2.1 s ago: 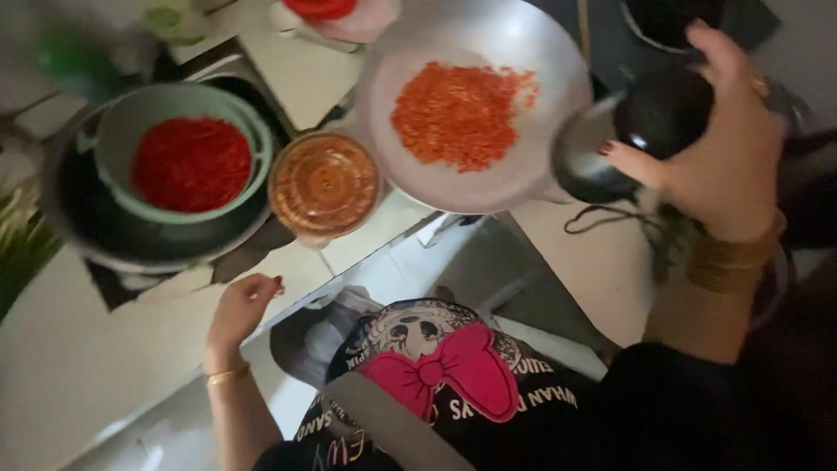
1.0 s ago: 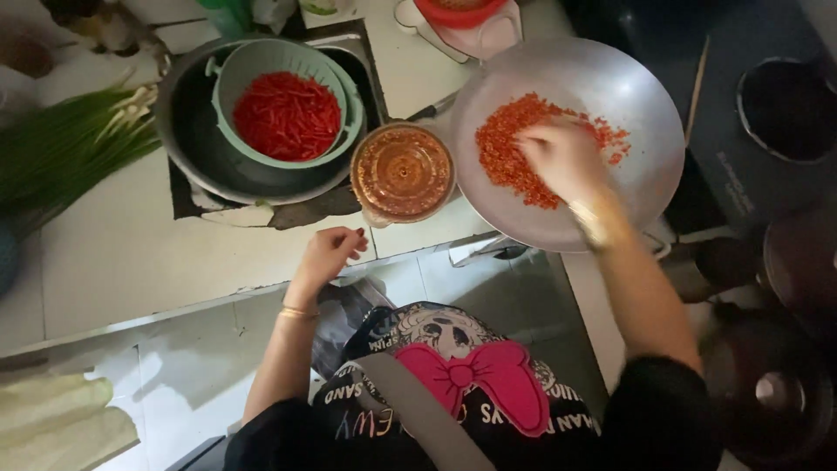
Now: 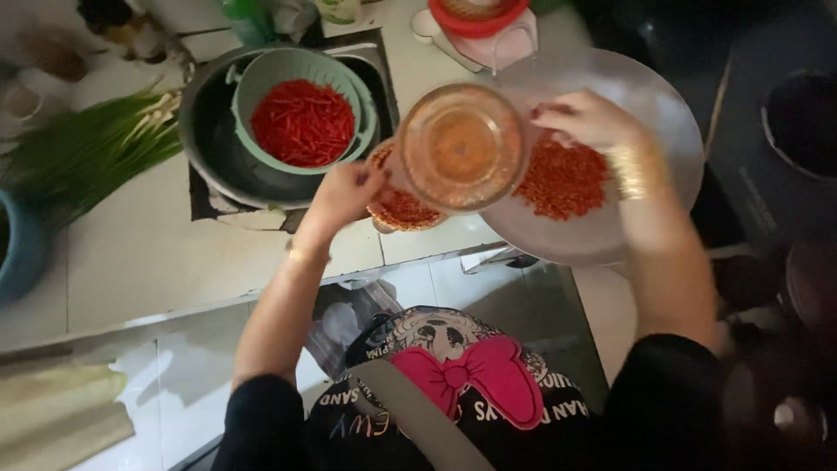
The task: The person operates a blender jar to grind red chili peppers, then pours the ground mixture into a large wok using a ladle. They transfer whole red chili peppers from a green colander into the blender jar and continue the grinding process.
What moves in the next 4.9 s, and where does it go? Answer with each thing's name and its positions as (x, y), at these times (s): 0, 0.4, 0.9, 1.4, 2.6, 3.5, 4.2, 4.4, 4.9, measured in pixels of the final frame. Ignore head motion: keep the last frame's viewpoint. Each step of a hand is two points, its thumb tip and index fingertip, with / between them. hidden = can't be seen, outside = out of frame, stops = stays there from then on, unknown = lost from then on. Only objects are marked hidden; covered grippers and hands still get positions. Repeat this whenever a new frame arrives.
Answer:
clear round blender lid: (462, 147) (588, 88) (561, 75) (561, 75) (407, 67) (398, 87) stops
steel blender jar: (404, 194) (415, 180) (415, 180) (415, 180) (415, 180) (415, 180) (415, 180) (409, 183) (315, 228)
yellow blender blade: hidden (419, 180) (419, 180) (419, 180) (419, 180) (419, 180) (419, 180) (415, 184) (323, 228)
left hand: (388, 178)/(385, 193) (431, 149)/(437, 152) (324, 218)/(335, 214) (311, 238)/(322, 244) (300, 300)/(314, 292) (373, 249)/(384, 250) (379, 232)/(394, 228) (380, 230)/(392, 226) (294, 281)/(308, 280)
right hand: (537, 123)/(542, 132) (637, 124)/(643, 139) (604, 111)/(602, 125) (612, 108)/(607, 118) (435, 90)/(439, 92) (623, 136)/(632, 100) (554, 282)/(546, 262) (524, 274)/(513, 258) (412, 171)/(405, 169)

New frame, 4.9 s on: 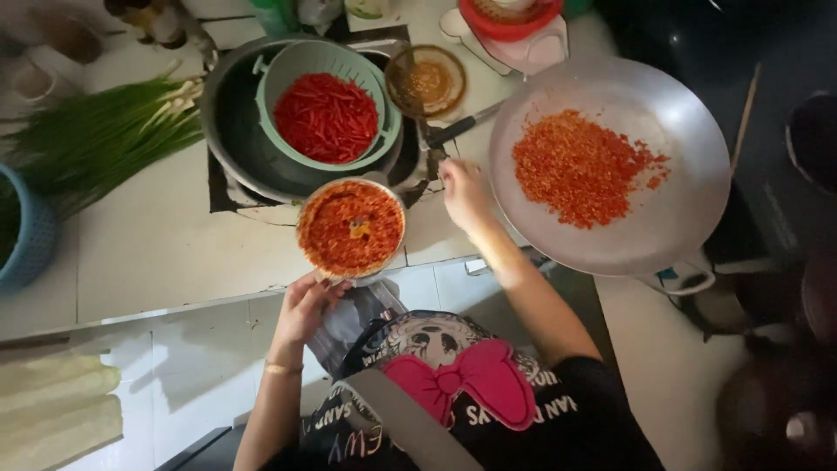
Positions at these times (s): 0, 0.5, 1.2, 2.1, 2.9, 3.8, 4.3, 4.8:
steel blender jar: (352, 228) (308, 235) (312, 233) (320, 229) (314, 231) (320, 227) stops
metal ladle with black handle: (471, 122) (471, 122) (492, 118) (486, 132) (387, 214) (348, 255) (339, 251) (340, 241)
yellow blender blade: (358, 228) (319, 231) (323, 228) (331, 226) stops
left hand: (328, 281)/(341, 281) (290, 293)/(304, 290) (290, 288)/(303, 292) (297, 285)/(308, 288) (278, 278)/(294, 281) (261, 299)/(278, 297) stops
right hand: (447, 173)/(440, 172) (424, 145)/(436, 132) (452, 130)/(491, 119) (459, 168)/(480, 157) (434, 270)/(434, 250) (411, 268)/(399, 251) (404, 264)/(391, 249) (401, 258)/(391, 241)

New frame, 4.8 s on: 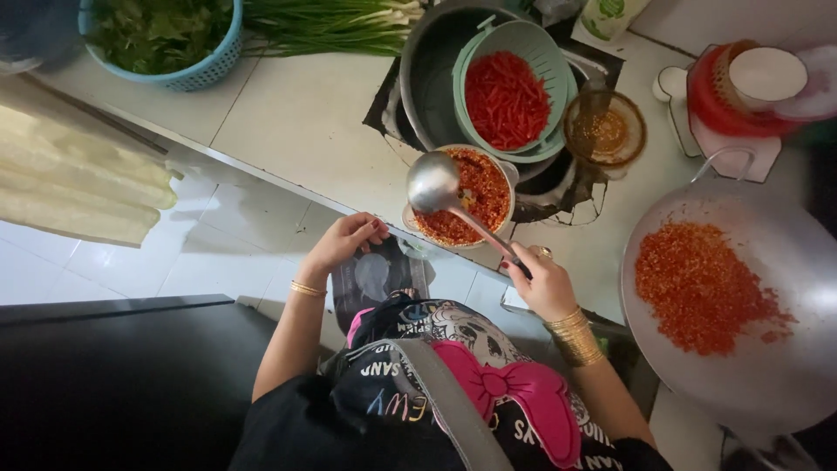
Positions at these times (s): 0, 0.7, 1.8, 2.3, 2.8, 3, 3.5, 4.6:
steel blender jar: (466, 196) (466, 196) (493, 201) (694, 227) (776, 284) (788, 289) (802, 232) outside
metal ladle with black handle: (468, 217) (587, 212) (626, 245) (599, 303) (599, 303) (599, 303) (599, 303) (614, 292)
yellow blender blade: (467, 199) (467, 199) (489, 206) (688, 236) (751, 274) (767, 288) (754, 350) (807, 390)
left hand: (376, 225)/(387, 230) (400, 216)/(411, 231) (438, 210)/(444, 221) (651, 185)/(626, 208) (783, 239)/(747, 243) (802, 241)/(765, 249) (754, 251)/(745, 255) (824, 241)/(797, 240)
right hand: (508, 265)/(509, 244) (577, 280)/(590, 262) (561, 280)/(590, 271) (684, 227)/(682, 232) (744, 278)/(737, 295) (759, 284)/(755, 305) (749, 328)/(743, 348) (568, 296)/(603, 293)

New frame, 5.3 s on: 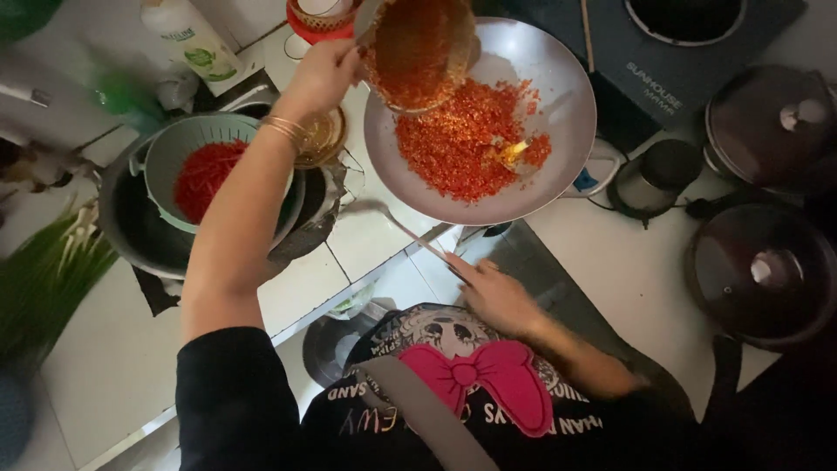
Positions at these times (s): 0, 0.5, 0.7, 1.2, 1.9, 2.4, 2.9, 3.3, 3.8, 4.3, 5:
steel blender jar: (417, 47) (442, 50) (452, 53) (442, 43) (430, 43) (439, 52) (456, 42) (431, 35) (443, 39) (434, 24) (440, 30)
metal ladle with black handle: (409, 234) (520, 118) (507, 107) (520, 138) (519, 131) (492, 126) (476, 102) (487, 130) (495, 97) (495, 121) (503, 122)
left hand: (357, 51)/(359, 77) (386, 37)/(391, 72) (400, 40)/(403, 69) (390, 30)/(379, 55) (382, 41)/(365, 63) (379, 47)/(371, 75) (396, 63)/(385, 81) (383, 62)/(375, 77) (392, 37)/(375, 57) (380, 43)/(379, 52) (377, 54)/(376, 67)
right hand: (462, 285)/(447, 250) (568, 214)/(564, 180) (554, 201)/(551, 169) (582, 209)/(565, 185) (581, 203)/(567, 175) (553, 188)/(536, 162) (517, 180)/(506, 140) (538, 200)/(528, 165) (527, 168)/(521, 128) (544, 199)/(532, 163) (554, 202)/(544, 171)

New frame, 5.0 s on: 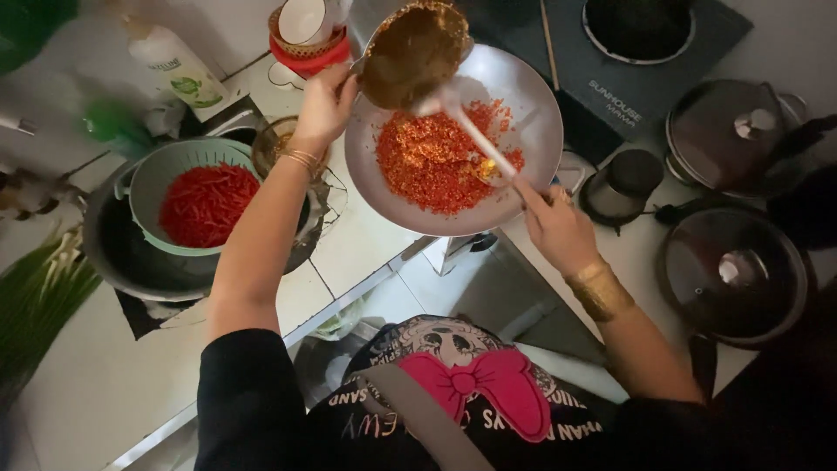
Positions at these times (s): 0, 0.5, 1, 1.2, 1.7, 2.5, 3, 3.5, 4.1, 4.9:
steel blender jar: (412, 52) (392, 53) (383, 36) (392, 43) (402, 37) (378, 49) (365, 51) (362, 46) (352, 111) (343, 233)
metal ladle with black handle: (475, 135) (482, 160) (474, 162) (503, 118) (468, 151) (518, 87) (495, 131) (495, 131) (481, 101) (430, 162)
left hand: (353, 76)/(354, 88) (349, 69)/(346, 85) (333, 56)/(332, 82) (339, 62)/(340, 85) (350, 65)/(351, 85) (328, 73)/(331, 96) (308, 75)/(320, 93) (314, 71)/(330, 84) (289, 62)/(284, 87) (305, 194)/(310, 197)
right hand: (528, 209)/(516, 180) (544, 225)/(520, 195) (518, 226)/(511, 193) (534, 198)/(535, 164) (513, 219)/(501, 188) (554, 174)/(554, 137) (557, 195)/(539, 163) (546, 195)/(536, 162) (540, 179)/(532, 150) (493, 238)/(484, 207)

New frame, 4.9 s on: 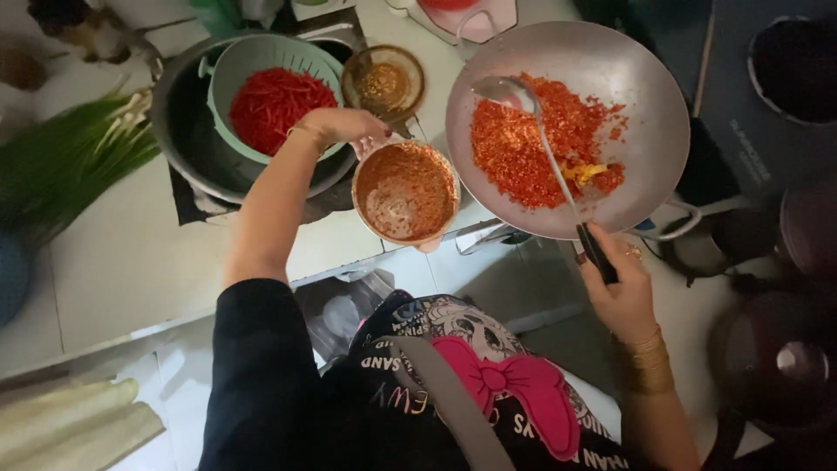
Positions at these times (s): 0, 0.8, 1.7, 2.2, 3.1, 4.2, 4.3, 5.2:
steel blender jar: (407, 191) (402, 185) (384, 140) (506, 58) (538, 38) (559, 41) (560, 35) (563, 15)
metal ladle with black handle: (549, 157) (515, 149) (485, 155) (538, 120) (572, 126) (586, 119) (600, 109) (614, 138)
left hand: (388, 140)/(388, 144) (405, 259)/(415, 251) (344, 188)/(356, 190) (434, 109)/(438, 122) (475, 75)/(474, 92) (500, 43)/(487, 56) (505, 40)/(488, 52) (507, 29)/(486, 45)
right hand: (585, 257)/(591, 224) (556, 236)/(556, 200) (559, 238)/(548, 208) (553, 222)/(560, 180) (591, 219)/(590, 178) (617, 205)/(615, 160) (619, 200)/(619, 159) (633, 229)/(640, 188)

